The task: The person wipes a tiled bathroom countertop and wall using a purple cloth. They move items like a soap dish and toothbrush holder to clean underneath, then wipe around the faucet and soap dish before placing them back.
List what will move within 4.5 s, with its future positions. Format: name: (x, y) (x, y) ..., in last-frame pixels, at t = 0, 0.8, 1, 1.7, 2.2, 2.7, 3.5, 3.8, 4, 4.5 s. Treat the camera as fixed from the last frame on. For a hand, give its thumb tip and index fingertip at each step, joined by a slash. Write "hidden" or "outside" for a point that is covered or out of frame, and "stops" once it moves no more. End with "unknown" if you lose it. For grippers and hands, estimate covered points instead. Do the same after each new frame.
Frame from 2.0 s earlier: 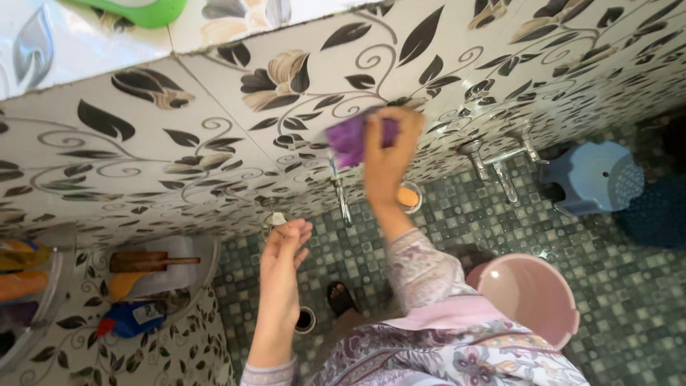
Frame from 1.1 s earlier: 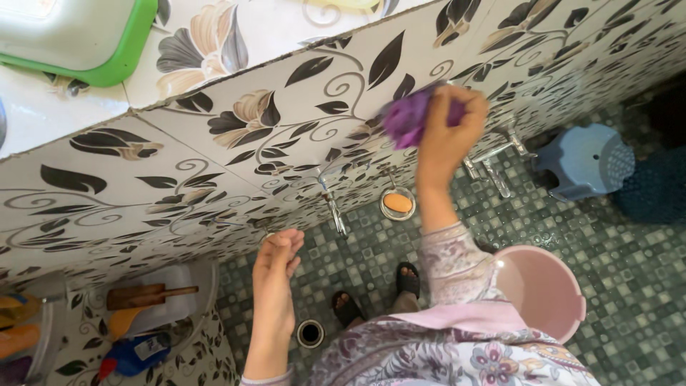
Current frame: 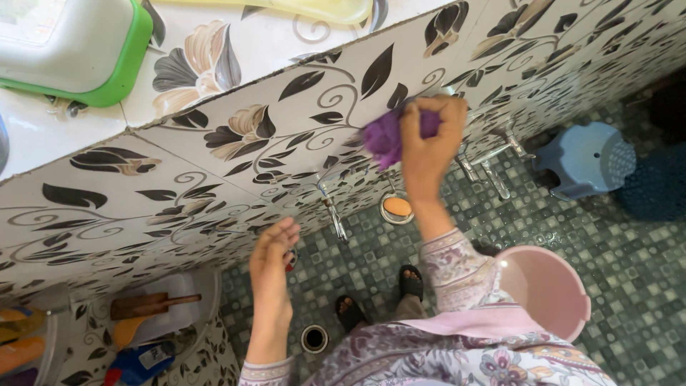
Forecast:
purple cloth: (392, 135) (386, 137) (409, 122) (428, 118) (429, 128) (390, 123) (330, 226) (252, 288) (163, 322) outside
left hand: (281, 242)/(289, 223) (275, 244)/(285, 232) (273, 244)/(282, 229) (261, 253)/(269, 243) (262, 258)/(268, 242) (263, 255)/(266, 241) (320, 229)/(319, 210) (253, 293)/(245, 280) (168, 327)/(156, 326) outside
right hand: (416, 108)/(424, 109) (412, 107)/(418, 109) (434, 96)/(439, 99) (452, 93)/(456, 94) (454, 102)/(455, 107) (408, 101)/(412, 104) (323, 208)/(319, 201) (262, 269)/(260, 262) (218, 298)/(211, 278) (178, 328)/(171, 319)

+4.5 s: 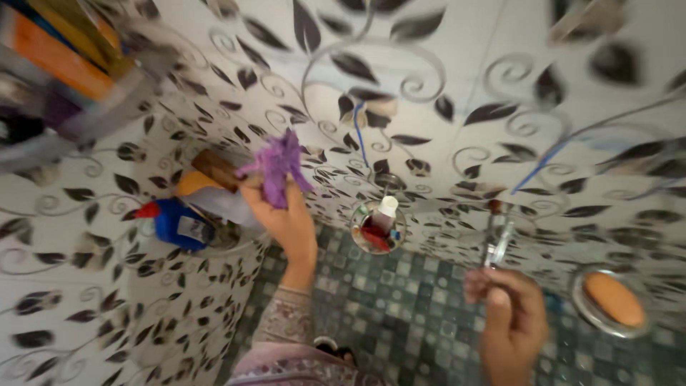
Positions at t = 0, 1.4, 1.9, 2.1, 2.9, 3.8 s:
purple cloth: (278, 167) (278, 191) (157, 159) (191, 163) (194, 185) (173, 123)
left hand: (289, 178)/(272, 178) (311, 203)/(287, 192) (207, 162)/(153, 140) (226, 171)/(178, 148) (243, 189)/(184, 177) (205, 129)/(146, 122)
right hand: (497, 291)/(491, 275) (413, 304)/(409, 286) (387, 306)/(379, 287) (363, 287)/(354, 267) (355, 298)/(344, 275) (383, 298)/(377, 264)

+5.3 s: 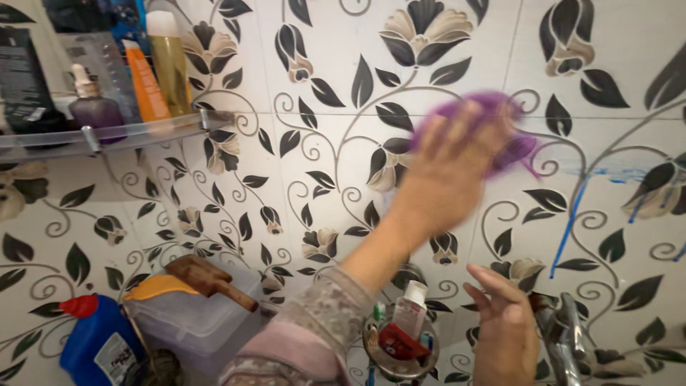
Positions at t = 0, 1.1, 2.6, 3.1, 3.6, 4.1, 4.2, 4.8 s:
purple cloth: (477, 131) (380, 221) (306, 165) (291, 220) outside outside outside outside
left hand: (472, 166)/(509, 119) (369, 232)/(406, 216) (325, 183)/(301, 148) (346, 209)/(325, 187) outside outside outside outside
right hand: (518, 310)/(489, 278) (525, 324)/(494, 294) (509, 349)/(478, 315) outside outside unknown

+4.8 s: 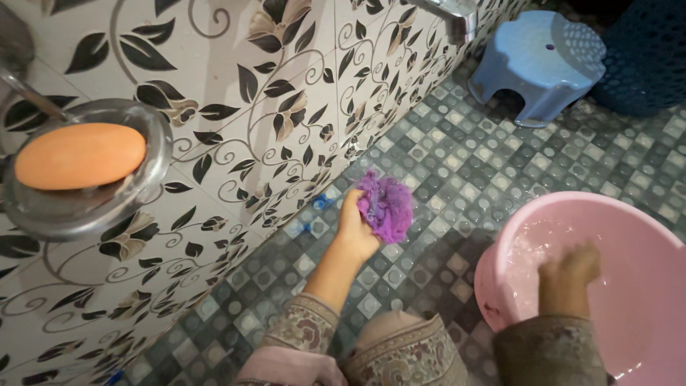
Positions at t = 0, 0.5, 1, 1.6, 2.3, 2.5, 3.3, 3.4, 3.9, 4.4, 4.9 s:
purple cloth: (385, 207) (384, 207) (238, 267) hidden hidden hidden hidden hidden hidden hidden hidden
left hand: (362, 188)/(385, 185) (361, 188)/(384, 183) (217, 273)/(228, 253) unknown
right hand: (529, 231)/(521, 227) (520, 185)/(526, 198) (239, 205)/(228, 216) outside outside outside outside outside outside unknown

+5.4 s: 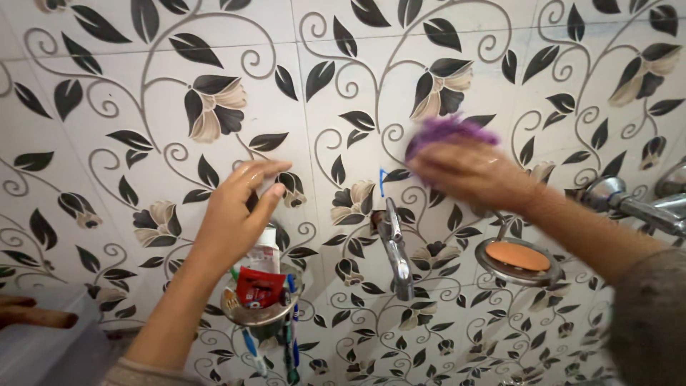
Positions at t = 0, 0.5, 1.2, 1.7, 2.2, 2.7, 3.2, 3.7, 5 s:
purple cloth: (450, 143) (430, 155) (510, 100) (442, 201) (435, 242) (331, 197) (311, 175) (330, 208) (411, 182)
left hand: (280, 188)/(285, 166) (245, 183)/(271, 183) (199, 239)/(211, 226) (211, 266)/(213, 257) (212, 278)/(213, 268) (200, 283)/(205, 273) (199, 291)/(205, 280) (195, 297)/(198, 290) (240, 319)/(242, 317)
right hand: (437, 179)/(412, 164) (428, 199)/(389, 190) (446, 101)/(476, 60) (404, 205)/(424, 176) (394, 246)/(414, 222) (300, 220)/(302, 190) (290, 199)/(266, 174) (293, 226)/(302, 188) (386, 207)/(382, 187)

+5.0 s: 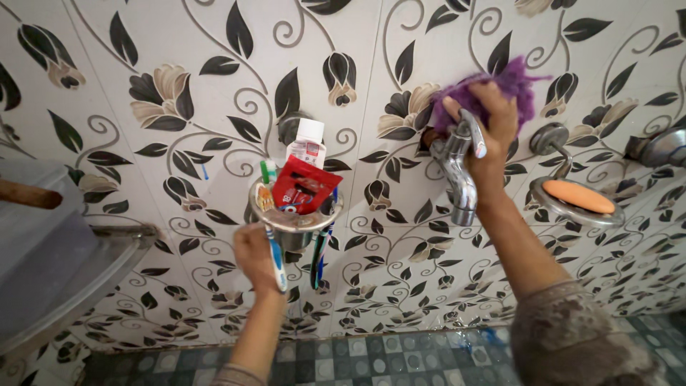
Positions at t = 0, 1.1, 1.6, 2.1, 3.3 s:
purple cloth: (485, 99) (485, 83) (496, 66) (479, 83) (468, 110)
left hand: (256, 225)/(258, 225) (396, 244)/(398, 248) (395, 240)/(396, 245) (401, 228)/(406, 234) (403, 224)/(407, 228)
right hand: (444, 127)/(449, 100) (476, 121)/(461, 116) (474, 99)/(441, 104) (472, 131)/(479, 82) (465, 94)/(483, 82)

